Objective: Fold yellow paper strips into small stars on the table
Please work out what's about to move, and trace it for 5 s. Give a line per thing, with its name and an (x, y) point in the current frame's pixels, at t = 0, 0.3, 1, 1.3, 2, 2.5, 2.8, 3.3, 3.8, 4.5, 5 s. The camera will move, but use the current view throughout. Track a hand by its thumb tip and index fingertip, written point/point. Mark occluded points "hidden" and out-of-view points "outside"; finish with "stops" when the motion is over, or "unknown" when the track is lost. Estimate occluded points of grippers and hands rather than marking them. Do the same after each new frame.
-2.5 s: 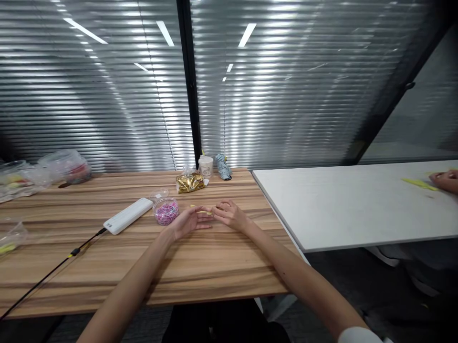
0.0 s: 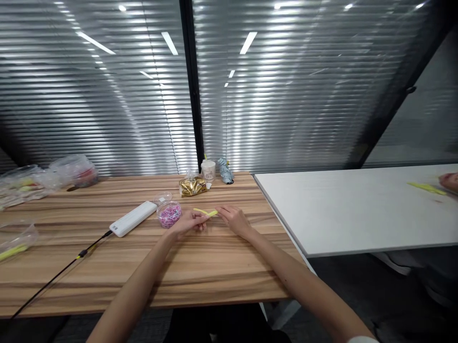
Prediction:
folded yellow paper strips: (212, 214) (214, 210) outside (7, 244) (7, 244) (7, 244) hidden hidden hidden hidden hidden
folded yellow paper strips: (200, 211) (200, 211) (200, 211) (200, 211) (199, 214) (209, 214) (209, 215) (214, 215) stops
left hand: (209, 219)/(208, 225) (214, 221)/(211, 230) outside (76, 234)/(78, 226) (170, 209)/(173, 209) (170, 207)/(172, 210) (168, 206)/(174, 208) (171, 202)/(170, 206) (210, 204)/(209, 206) (217, 215)/(216, 213) (216, 212)/(216, 214)
right hand: (219, 214)/(216, 210) (219, 213)/(217, 211) (222, 210)/(218, 209) (221, 210)/(216, 209) (207, 227)/(201, 223) (212, 219)/(211, 215) (213, 218)/(211, 218) (217, 218)/(213, 211) (216, 216)/(212, 215) (218, 211)/(213, 212) (217, 216)/(214, 215)

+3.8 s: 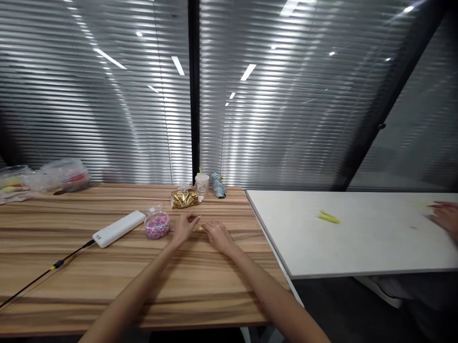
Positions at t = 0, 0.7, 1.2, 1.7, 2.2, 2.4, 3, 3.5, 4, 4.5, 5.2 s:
left hand: (200, 217)/(199, 220) (206, 229)/(206, 228) (205, 227)/(205, 228) (202, 222)/(201, 224) (203, 225)/(203, 226) (202, 224)/(201, 224) (203, 224)/(202, 224) (204, 225)/(204, 225) (205, 226)/(205, 225) stops

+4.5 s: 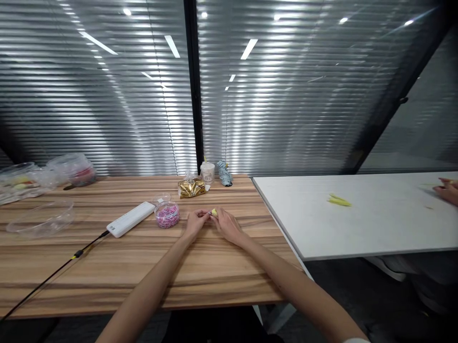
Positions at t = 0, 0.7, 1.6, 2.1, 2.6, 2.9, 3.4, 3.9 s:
folded yellow paper strips: (215, 212) (215, 214) (224, 207) (221, 211) (212, 213) (212, 216) stops
right hand: (213, 216)/(213, 214) (218, 217)/(215, 216) (223, 209)/(222, 211) (217, 211)/(216, 215) (214, 218)/(211, 205) (215, 220)/(211, 204) (216, 218)/(215, 218) (217, 218)/(216, 219)

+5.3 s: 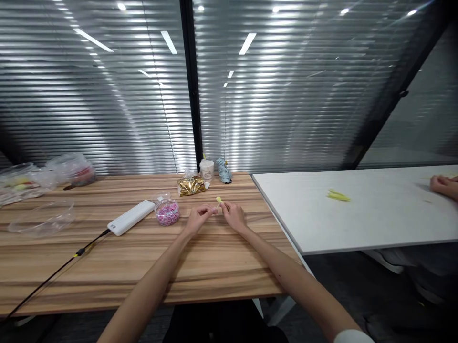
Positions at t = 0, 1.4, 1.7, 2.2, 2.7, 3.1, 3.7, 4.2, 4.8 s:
folded yellow paper strips: (220, 201) (213, 213) (215, 211) (212, 213) (210, 212) (211, 209) (217, 204) (215, 207) (213, 209)
left hand: (215, 210)/(217, 214) (207, 207)/(210, 210) (205, 204)/(213, 210) (204, 203)/(212, 209) (203, 206)/(203, 211) (202, 206)/(205, 208) (203, 202)/(203, 202) (212, 208)/(211, 210) (210, 205)/(208, 212)
right hand: (222, 204)/(220, 207) (220, 214)/(217, 213) stops

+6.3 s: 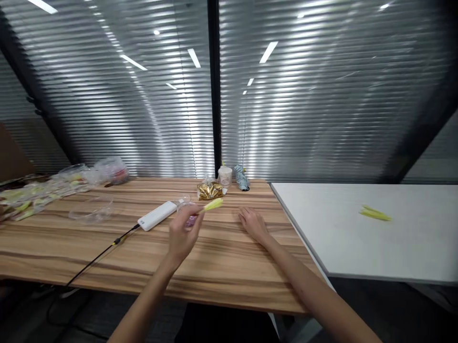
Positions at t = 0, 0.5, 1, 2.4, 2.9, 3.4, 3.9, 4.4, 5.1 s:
folded yellow paper strips: (213, 204) (115, 228) hidden (109, 201) stops
bunch of yellow paper strips: (374, 213) (374, 213) (374, 213) (374, 213) (374, 213) (374, 213) (371, 209) (368, 208) (345, 206)
left hand: (203, 216)/(203, 210) (104, 236)/(103, 237) unknown
right hand: (241, 215)/(238, 210) (241, 218)/(240, 218) (240, 217)/(239, 218) (300, 211)/(301, 209) (332, 217)/(328, 212) (356, 217)/(363, 218) (368, 216)/(379, 209) (369, 215)/(372, 208) (350, 211)/(345, 206)

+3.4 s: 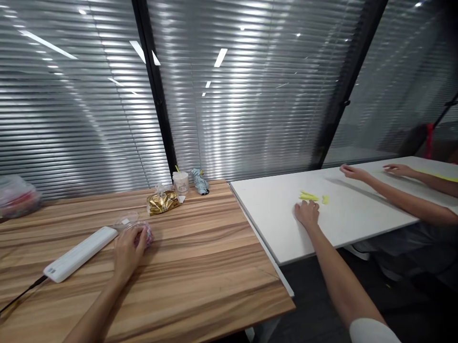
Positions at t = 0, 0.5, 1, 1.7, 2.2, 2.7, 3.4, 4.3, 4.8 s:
bunch of yellow paper strips: (309, 196) (306, 197) (304, 196) (288, 198) (185, 228) (187, 231) (192, 232) (190, 230) (187, 225)
left hand: (147, 232)/(147, 232) (146, 233)/(146, 231) (146, 233)/(146, 230) (149, 231)/(147, 235) (148, 232)/(151, 236) (137, 230)/(138, 227) (176, 230)/(184, 224) (184, 231)/(186, 231) (182, 228)/(184, 227)
right hand: (298, 204)/(303, 204) (306, 201)/(312, 194) (306, 200)/(307, 193) (293, 200)/(290, 196) (197, 220)/(193, 219) (197, 221)/(193, 218) (202, 215)/(199, 212) (200, 215)/(197, 214) (195, 218)/(194, 223)

